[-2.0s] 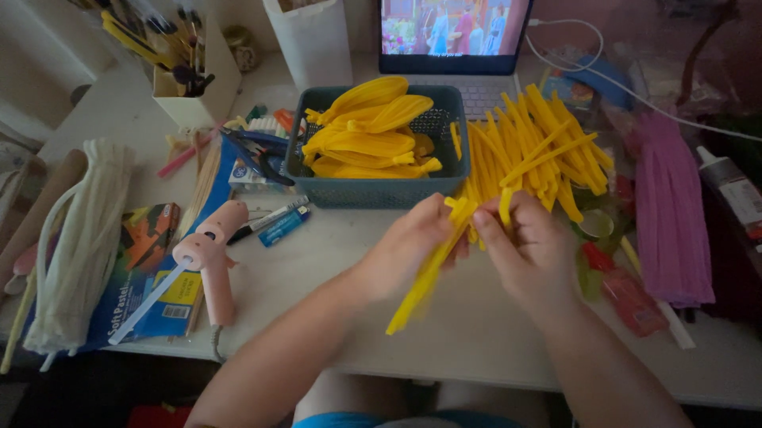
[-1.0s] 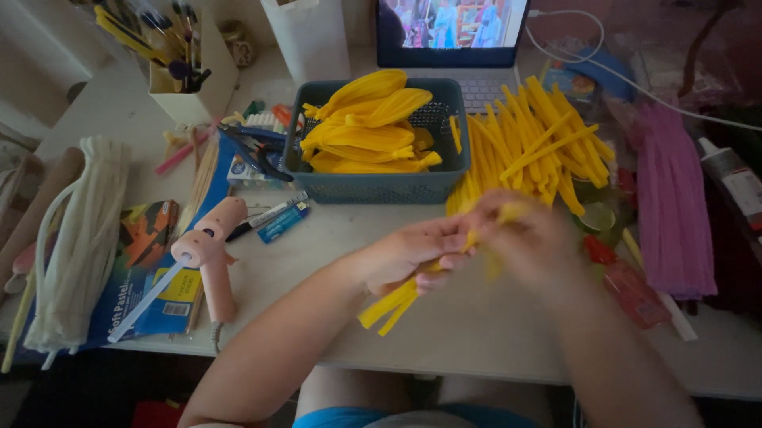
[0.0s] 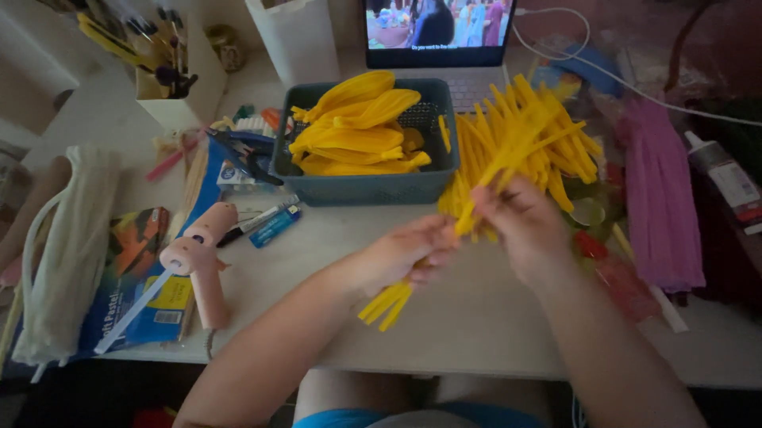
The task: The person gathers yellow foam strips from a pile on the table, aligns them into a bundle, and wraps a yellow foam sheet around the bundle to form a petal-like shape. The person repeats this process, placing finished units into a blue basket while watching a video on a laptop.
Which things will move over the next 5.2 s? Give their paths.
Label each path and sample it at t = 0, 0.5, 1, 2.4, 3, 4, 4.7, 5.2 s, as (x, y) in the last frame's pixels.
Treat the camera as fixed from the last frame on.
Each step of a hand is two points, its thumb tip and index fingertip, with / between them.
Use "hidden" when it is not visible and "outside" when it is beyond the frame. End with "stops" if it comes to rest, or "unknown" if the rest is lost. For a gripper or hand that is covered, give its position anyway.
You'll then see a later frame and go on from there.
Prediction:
bundle of yellow pipe cleaners: (464, 221) (458, 210) (467, 218) (468, 228) (462, 236) (468, 245) (473, 274) (481, 316)
left hand: (447, 231)/(460, 239) (443, 220)/(459, 226) (450, 242)/(452, 223) (453, 251)/(474, 249) (452, 238)/(482, 253) (456, 248)/(469, 260) (468, 280)/(479, 288) (475, 317)/(488, 327)
right hand: (482, 195)/(481, 197) (477, 193)/(469, 198) (489, 187)/(490, 194) (477, 208)/(475, 213) (473, 228)/(473, 230) (584, 148)/(570, 155) (621, 146)/(613, 149) (541, 306)/(493, 316)

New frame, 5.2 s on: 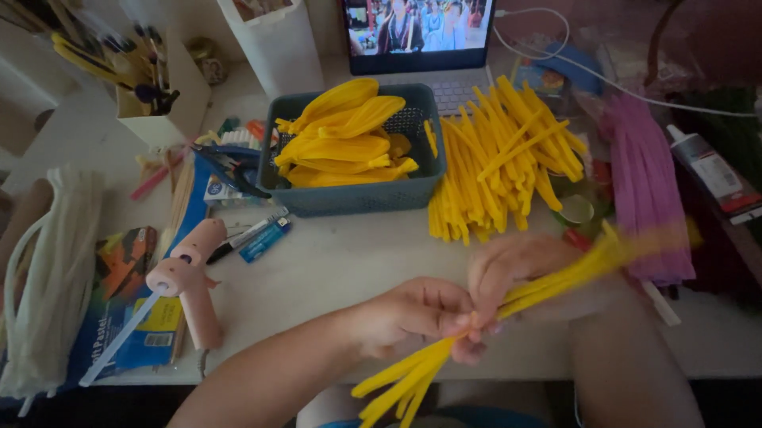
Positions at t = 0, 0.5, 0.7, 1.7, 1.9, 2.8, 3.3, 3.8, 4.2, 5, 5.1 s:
bundle of yellow pipe cleaners: (472, 323) (461, 329) (456, 310) (449, 254) (443, 229) (423, 204) (423, 211) (423, 205) (425, 222) (412, 229) (413, 229)
left hand: (466, 323)/(480, 333) (451, 330)/(467, 338) (442, 306)/(462, 309) (442, 254)/(454, 259) (447, 244)/(441, 243) (415, 229)/(421, 217) (421, 232)/(425, 216) (416, 223)/(424, 213) (423, 235)/(424, 230) (419, 230)/(416, 224) (418, 230)/(408, 228)
right hand: (529, 313)/(483, 324) (503, 326)/(464, 320) (488, 308)/(465, 304) (460, 245)/(467, 245) (447, 224)/(458, 231) (447, 225)/(441, 222) (434, 237)/(429, 233) (438, 229)/(429, 228) (438, 232)/(434, 240) (428, 247)/(435, 258) (424, 250)/(430, 260)

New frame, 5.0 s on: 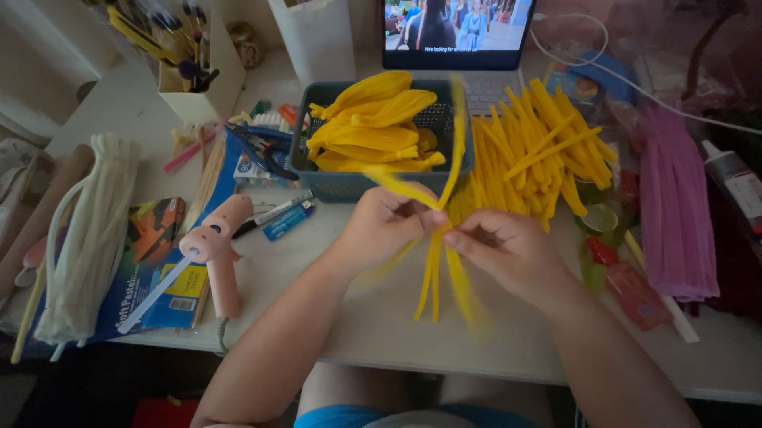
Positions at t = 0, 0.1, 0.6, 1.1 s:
right hand: (454, 237)/(459, 249) (449, 240)/(454, 252) (450, 241)/(461, 251) (445, 242)/(444, 240)

